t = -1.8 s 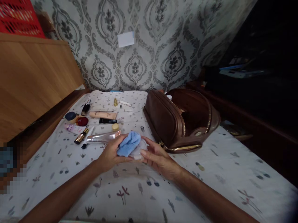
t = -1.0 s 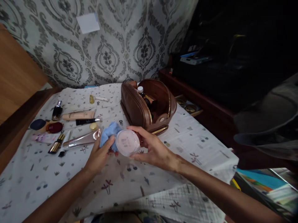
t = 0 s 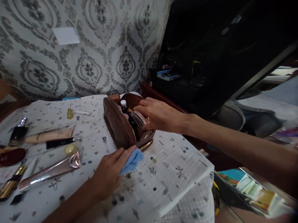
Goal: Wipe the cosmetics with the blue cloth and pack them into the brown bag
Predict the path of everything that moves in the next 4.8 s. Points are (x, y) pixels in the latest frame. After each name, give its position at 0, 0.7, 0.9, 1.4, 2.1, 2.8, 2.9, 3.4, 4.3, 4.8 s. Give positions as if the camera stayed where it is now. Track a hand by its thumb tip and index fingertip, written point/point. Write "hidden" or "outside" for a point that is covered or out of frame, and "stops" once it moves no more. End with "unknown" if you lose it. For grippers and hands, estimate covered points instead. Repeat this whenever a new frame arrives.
blue cloth: (132, 161) (132, 168) stops
left hand: (118, 172)/(135, 146) (120, 177)/(136, 156) (122, 176)/(135, 156) (124, 175)/(136, 157) (126, 176)/(136, 159) (128, 177)/(137, 161) (128, 177)/(137, 161) (128, 177)/(137, 160) (131, 177)/(137, 159) (128, 176)/(137, 161)
right hand: (144, 126)/(138, 115) (143, 122)/(137, 117) (143, 120)/(137, 118) (139, 121)/(132, 120) (138, 128)/(135, 118) (142, 126)/(137, 122) (142, 126)/(137, 122) (140, 125)/(135, 123) (143, 125)/(138, 124) (142, 125)/(134, 120)

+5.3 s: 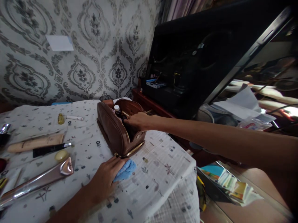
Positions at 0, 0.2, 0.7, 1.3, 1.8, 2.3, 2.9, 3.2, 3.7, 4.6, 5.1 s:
blue cloth: (125, 170) (125, 170) (125, 171) (125, 170) (125, 171) (125, 171) (111, 127) (126, 109) (126, 112) (126, 116) (127, 100)
left hand: (122, 177)/(131, 160) (120, 178)/(130, 161) (120, 179)/(130, 161) (121, 178)/(130, 160) (122, 176)/(130, 161) (124, 177)/(130, 160) (113, 131)/(118, 127) (121, 109)/(125, 107) unknown
right hand: (133, 126)/(126, 123) (133, 127)/(126, 122) (132, 127)/(127, 127) (133, 125)/(133, 120) (131, 126)/(128, 119) stops

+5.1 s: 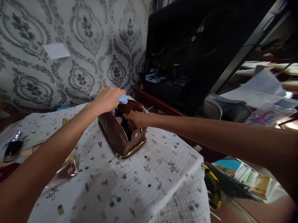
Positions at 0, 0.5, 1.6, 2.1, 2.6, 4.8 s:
blue cloth: (123, 99) (111, 151) (117, 185) (118, 182) (118, 188) hidden
left hand: (115, 100)/(122, 99) (105, 148)/(118, 137) (114, 181)/(121, 171) (116, 186)/(120, 173) (118, 191)/(120, 177) unknown
right hand: (133, 125)/(128, 121) (134, 126)/(130, 126) (138, 137)/(140, 137) (136, 145)/(136, 138) (112, 177)/(112, 179) (93, 174)/(93, 178)

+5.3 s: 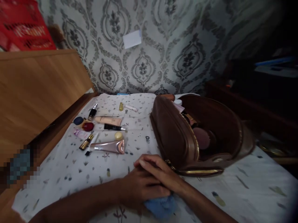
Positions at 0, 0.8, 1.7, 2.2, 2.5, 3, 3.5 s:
blue cloth: (161, 206) (154, 182) (128, 146) (131, 149) (132, 158) (133, 162) (130, 151)
left hand: (162, 203)/(167, 193) (151, 185)/(155, 173) (126, 147)/(129, 140) (127, 148)/(133, 146) (134, 155)/(137, 152) (136, 157)/(138, 155) (130, 148)/(131, 144)
right hand: (140, 159)/(136, 166) (136, 158)/(132, 162) (141, 155)/(134, 156) (141, 155)/(133, 157) (141, 156)/(134, 159) (139, 158)/(134, 164) (138, 159)/(135, 165)

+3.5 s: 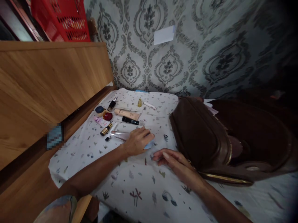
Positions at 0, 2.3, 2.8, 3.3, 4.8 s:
blue cloth: (149, 145) hidden hidden (92, 109) (156, 146)
pink and white cosmetic tube: (101, 121) hidden hidden (102, 114) (166, 141)
right hand: (163, 152)/(155, 158) (156, 171)/(152, 171) (158, 164)/(153, 165) (155, 163)/(151, 167) (161, 142)/(161, 138)

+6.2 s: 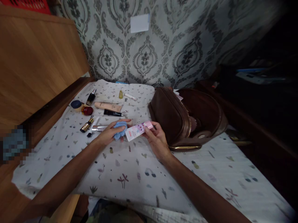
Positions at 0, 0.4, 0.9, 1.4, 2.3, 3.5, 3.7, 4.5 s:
blue cloth: (120, 129) (121, 130) (125, 140) (125, 133) (122, 133) (121, 128) (132, 138) (128, 137)
pink and white cosmetic tube: (139, 130) (137, 134) (132, 148) (136, 140) (134, 134) (135, 132) (141, 133) (145, 137)
left hand: (127, 127)/(130, 121) (132, 129)/(131, 127) (132, 130)/(133, 132) (133, 135)/(133, 133) (126, 133)/(133, 130) (128, 127)/(126, 117) (132, 136)/(136, 126) (135, 140)/(128, 141)
right hand: (145, 127)/(149, 125) (142, 132)/(144, 123) (135, 151)/(137, 140) (140, 138)/(142, 131) (140, 136)/(142, 128) (139, 137)/(140, 130) (140, 136)/(141, 130) (152, 136)/(153, 132)

